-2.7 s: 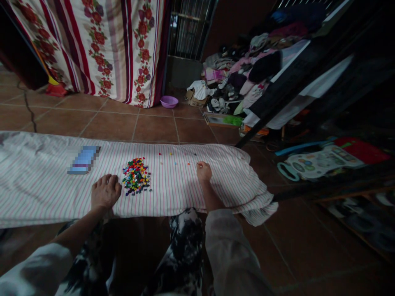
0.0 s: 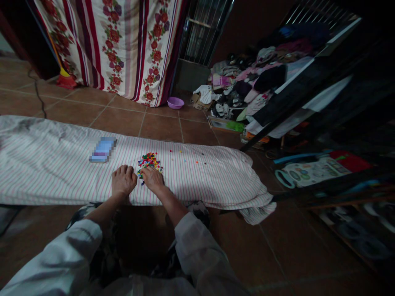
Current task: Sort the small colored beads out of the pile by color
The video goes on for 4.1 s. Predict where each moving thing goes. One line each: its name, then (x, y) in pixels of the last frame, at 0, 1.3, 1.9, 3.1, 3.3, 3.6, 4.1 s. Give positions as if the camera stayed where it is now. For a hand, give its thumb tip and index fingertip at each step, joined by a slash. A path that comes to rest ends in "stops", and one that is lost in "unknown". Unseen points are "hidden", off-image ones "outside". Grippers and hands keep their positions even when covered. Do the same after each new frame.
right hand: (142, 174)/(140, 173) (202, 170)/(201, 169) (208, 173)/(205, 171) (210, 176)/(208, 173) (209, 176)/(206, 172) (189, 174)/(184, 172) (154, 173)/(150, 171)

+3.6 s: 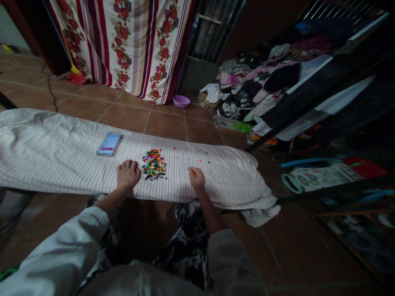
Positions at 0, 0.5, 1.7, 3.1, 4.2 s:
right hand: (192, 171)/(188, 169) (157, 169)/(154, 167) (156, 167)/(154, 165) (201, 174)/(199, 172) (201, 174)/(200, 170)

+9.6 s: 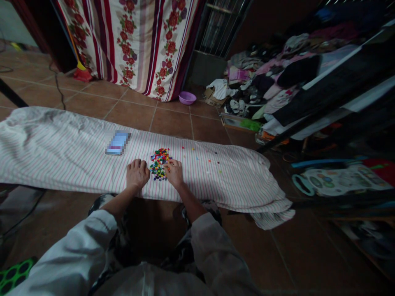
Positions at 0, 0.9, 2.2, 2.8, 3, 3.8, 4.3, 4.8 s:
gray bead: hidden hidden (187, 168) (194, 169) stops
right hand: (165, 168)/(163, 167) (162, 164)/(160, 164) (188, 170)/(185, 167) (196, 171)/(195, 170) (197, 172)/(196, 170) (190, 176)/(187, 173) (178, 175)/(175, 171) (177, 174)/(174, 168)

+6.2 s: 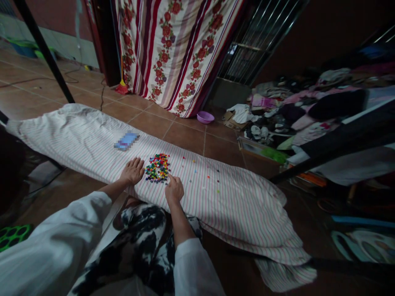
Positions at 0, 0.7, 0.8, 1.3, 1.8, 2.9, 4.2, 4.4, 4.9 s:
dark green bead: hidden hidden hidden hidden hidden (164, 156) (178, 177) stops
right hand: (173, 183)/(168, 175) (173, 183)/(170, 176) (174, 180)/(173, 175) (169, 160)/(166, 160) (169, 161)/(166, 159) (163, 159)/(163, 158) (179, 179)/(177, 175) (187, 179)/(184, 176) (192, 182)/(190, 178)

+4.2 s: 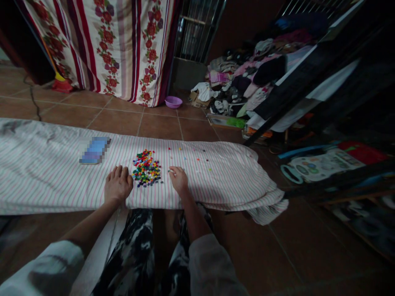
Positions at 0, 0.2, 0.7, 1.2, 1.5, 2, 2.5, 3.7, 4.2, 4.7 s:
white bead: (198, 169) (198, 169) (198, 169) (198, 169) (198, 169) (198, 169) (198, 169) (198, 179) (198, 177) (201, 176)
gray bead: hidden hidden (183, 169) (183, 176) (183, 177) (187, 179) stops
dark green bead: (169, 171) (169, 171) (169, 171) (169, 171) (169, 171) (167, 169) (168, 179) (171, 182) stops
right hand: (171, 172)/(168, 169) (179, 169)/(175, 167) (184, 170)/(181, 167) (186, 180)/(182, 179) (187, 180)/(183, 178) (169, 173)/(164, 169) (171, 182)/(167, 181) (202, 182)/(198, 181) (201, 179)/(196, 178) (209, 172)/(205, 170)

